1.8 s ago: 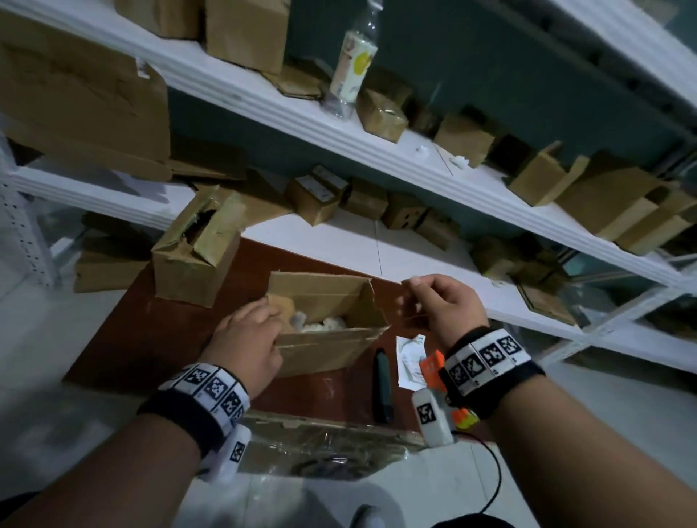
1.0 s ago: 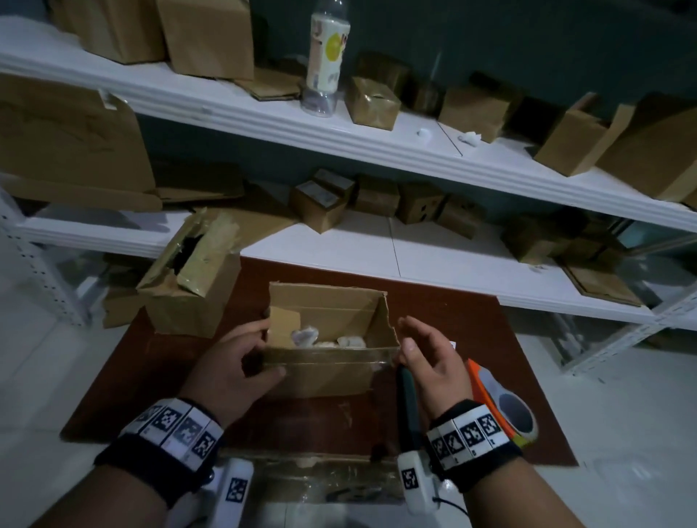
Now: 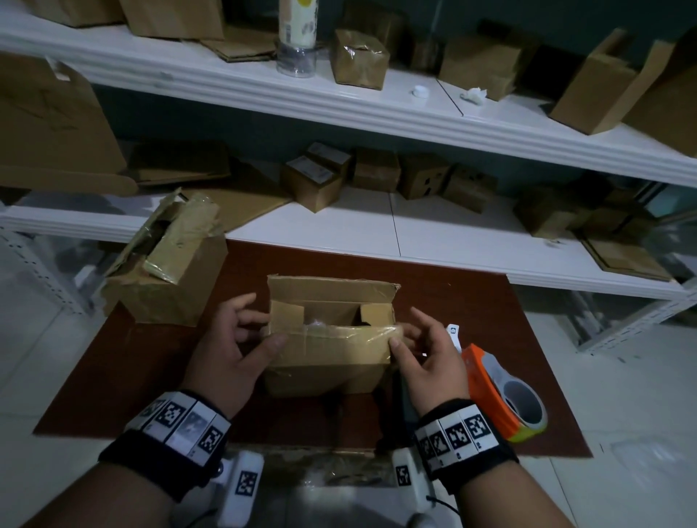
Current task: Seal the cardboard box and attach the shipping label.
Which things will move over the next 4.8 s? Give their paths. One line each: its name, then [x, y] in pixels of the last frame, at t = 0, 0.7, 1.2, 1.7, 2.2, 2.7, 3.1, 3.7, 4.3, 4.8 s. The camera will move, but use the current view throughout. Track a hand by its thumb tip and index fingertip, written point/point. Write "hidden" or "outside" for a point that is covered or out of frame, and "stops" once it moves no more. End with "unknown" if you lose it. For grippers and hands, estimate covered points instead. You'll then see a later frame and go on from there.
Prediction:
small brown cardboard box: [330, 337] [333, 344] [330, 343] [325, 343] [328, 342] [333, 347] [329, 354] [309, 362] [194, 396] [194, 396]
orange tape dispenser: [504, 394] [504, 394] [504, 394] [504, 394] [504, 394] [504, 394] [482, 373] [475, 312] [269, 317] [347, 296]
left hand: [281, 338]/[255, 296] [283, 335]/[283, 293] [284, 336]/[285, 312] [286, 335]/[282, 308] [288, 317]/[293, 301] [283, 314]/[289, 299] [282, 315]/[286, 302] [274, 320]/[275, 310] [234, 304]/[254, 326] [165, 287]/[187, 312]
right hand: [394, 343]/[411, 309] [392, 342]/[405, 305] [393, 343]/[383, 316] [383, 340]/[382, 316] [381, 342]/[378, 318] [446, 325]/[450, 317] [471, 382]/[506, 377] [480, 257]/[492, 294] [252, 287]/[292, 288] [321, 272]/[357, 269]

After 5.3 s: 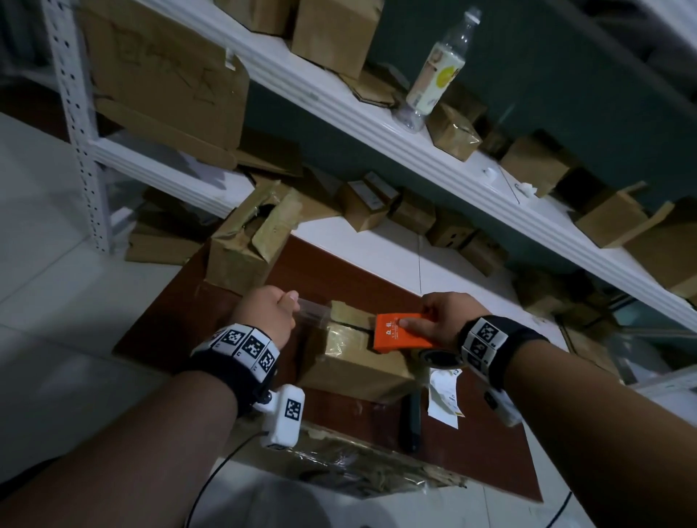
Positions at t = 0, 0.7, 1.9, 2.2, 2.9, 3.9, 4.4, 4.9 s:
small brown cardboard box: [354, 356] [354, 356] [382, 355] [381, 357] [356, 358] [326, 358] [335, 353] [343, 353]
orange tape dispenser: [412, 337] [402, 336] [409, 337] [408, 338] [386, 340] [381, 340] [429, 353] [439, 364]
left hand: [291, 285]/[296, 308] [303, 320]/[299, 349] [357, 309]/[331, 298] [353, 313]/[331, 301] [328, 312]/[306, 298] [309, 306]/[280, 289] stops
right hand: [398, 320]/[420, 319] [385, 319]/[409, 321] [385, 317]/[408, 319] [386, 317]/[408, 320] [363, 314]/[390, 319] [362, 312]/[388, 317] [409, 327]/[434, 333] [420, 341]/[445, 344]

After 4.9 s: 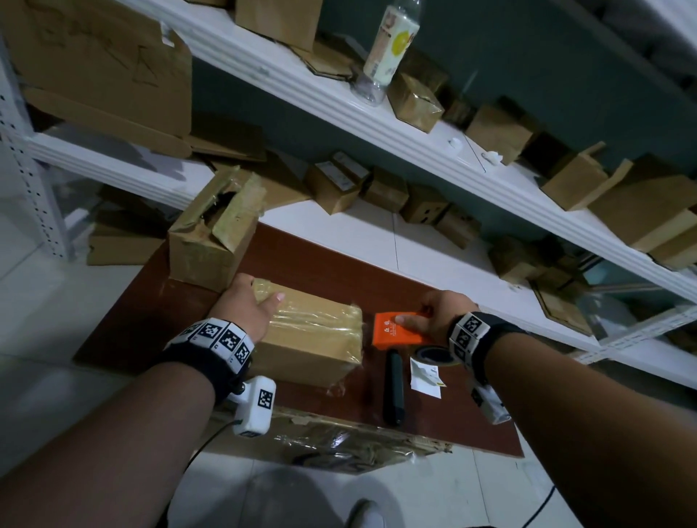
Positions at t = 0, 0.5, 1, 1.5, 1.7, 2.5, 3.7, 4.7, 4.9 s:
small brown cardboard box: [306, 335] [308, 336] [261, 318] [258, 320] [258, 320] [259, 318] [311, 319] [320, 299] [311, 302]
orange tape dispenser: [408, 336] [394, 342] [387, 347] [386, 352] [372, 382] [359, 343] [382, 342] [401, 312] [407, 312]
left hand: [280, 290]/[248, 277] [289, 281]/[261, 255] [336, 309]/[320, 288] [336, 308]/[320, 291] [336, 309]/[319, 293] [327, 303]/[318, 282] [334, 325]/[318, 311] [328, 304]/[333, 285] [354, 283]/[349, 282]
right hand: [394, 317]/[419, 317] [377, 321]/[405, 325] [376, 325]/[400, 335] [373, 333]/[396, 335] [369, 340]/[376, 336] [358, 292]/[362, 304] [357, 331]/[356, 361] [411, 301]/[416, 305] [413, 293]/[415, 303]

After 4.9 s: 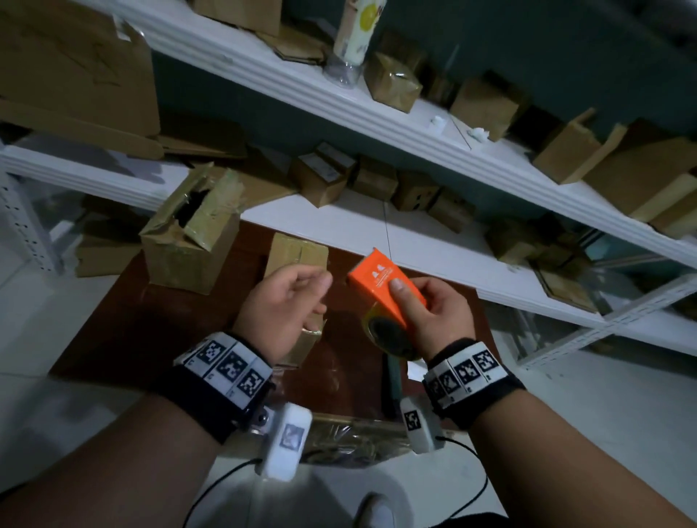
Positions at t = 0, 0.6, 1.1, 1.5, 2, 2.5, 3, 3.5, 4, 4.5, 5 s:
orange tape dispenser: [388, 299] [335, 330] [361, 342] [368, 347] [389, 357] [342, 362] [332, 379] stops
strip of clear tape: hidden hidden [289, 311] [323, 324] [295, 335] [298, 332] [305, 322] [305, 319] [300, 315] [289, 331] [289, 329]
left hand: [329, 273]/[326, 273] [288, 279]/[292, 296] [251, 282]/[256, 299] [307, 320]/[309, 331] [287, 317]/[283, 316] [288, 316]/[290, 319] [286, 319]/[300, 320] [282, 324]/[293, 325] [269, 303]/[269, 300] [260, 326]/[252, 329] [263, 318]/[251, 301]
right hand: [394, 280]/[399, 290] [343, 317]/[362, 299] [368, 331]/[388, 315] [365, 332]/[392, 317] [404, 357]/[411, 349] [342, 359]/[364, 343] [337, 315]/[313, 291] [322, 318]/[320, 318] [334, 318]/[351, 296] [318, 329]/[339, 308] [318, 325]/[334, 311]

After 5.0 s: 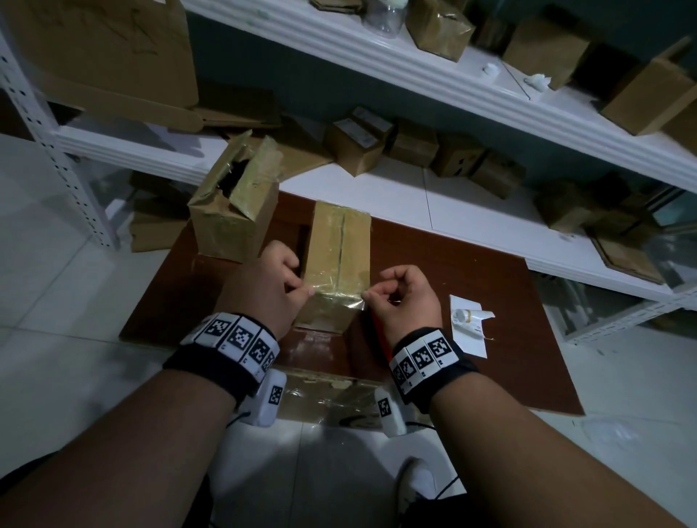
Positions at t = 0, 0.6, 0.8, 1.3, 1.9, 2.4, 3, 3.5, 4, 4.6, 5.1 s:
small brown cardboard box: [335, 267] [339, 262] [339, 261] [341, 263] [342, 254] [345, 244] [365, 265] [411, 280] [393, 297] [443, 312] [452, 306]
strip of clear tape: [337, 296] [339, 298] [339, 297] [335, 292] [335, 293] [331, 281] hidden hidden hidden hidden hidden
left hand: [310, 285]/[298, 268] [329, 293]/[313, 261] [328, 296]/[312, 263] [313, 274]/[309, 262] [322, 267]/[301, 249] [320, 265]/[303, 246] [331, 278]/[308, 250] [385, 309]/[357, 260] [316, 298]/[350, 262] [412, 325]/[376, 273] [438, 335]/[390, 272]
right hand: [365, 293]/[382, 278] [346, 308]/[374, 261] [355, 309]/[369, 279] [362, 279]/[361, 287] [386, 242]/[365, 257] [336, 263]/[369, 245] [406, 259]/[386, 270] [467, 286]/[433, 288] [422, 318]/[405, 319] [459, 303]/[435, 294] [454, 305]/[442, 304]

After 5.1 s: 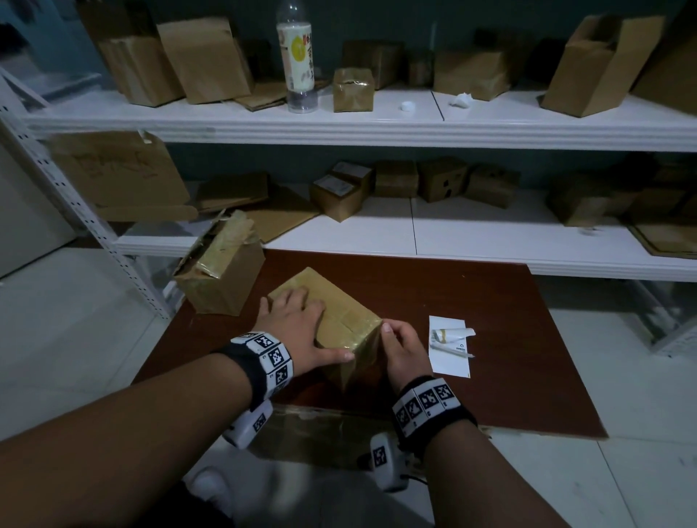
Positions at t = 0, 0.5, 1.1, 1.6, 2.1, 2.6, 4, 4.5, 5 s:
small brown cardboard box: [327, 322] [345, 322] [343, 321] [343, 312] [342, 315] [344, 314] [343, 319] [359, 316] [349, 313]
left hand: [353, 353]/[323, 301] [333, 352]/[343, 291] [348, 344]/[343, 293] [347, 367]/[344, 291] [340, 370]/[342, 290] [333, 374]/[343, 290] [356, 343]/[340, 288] [353, 315]/[335, 289] [320, 321]/[333, 320]
right hand: [385, 324]/[379, 325] [368, 335]/[379, 354] [364, 335]/[372, 336] [360, 331]/[371, 311] [378, 327]/[359, 330] [354, 351]/[372, 312] [440, 318]/[424, 349] [439, 323]/[420, 344] [386, 319]/[368, 333]

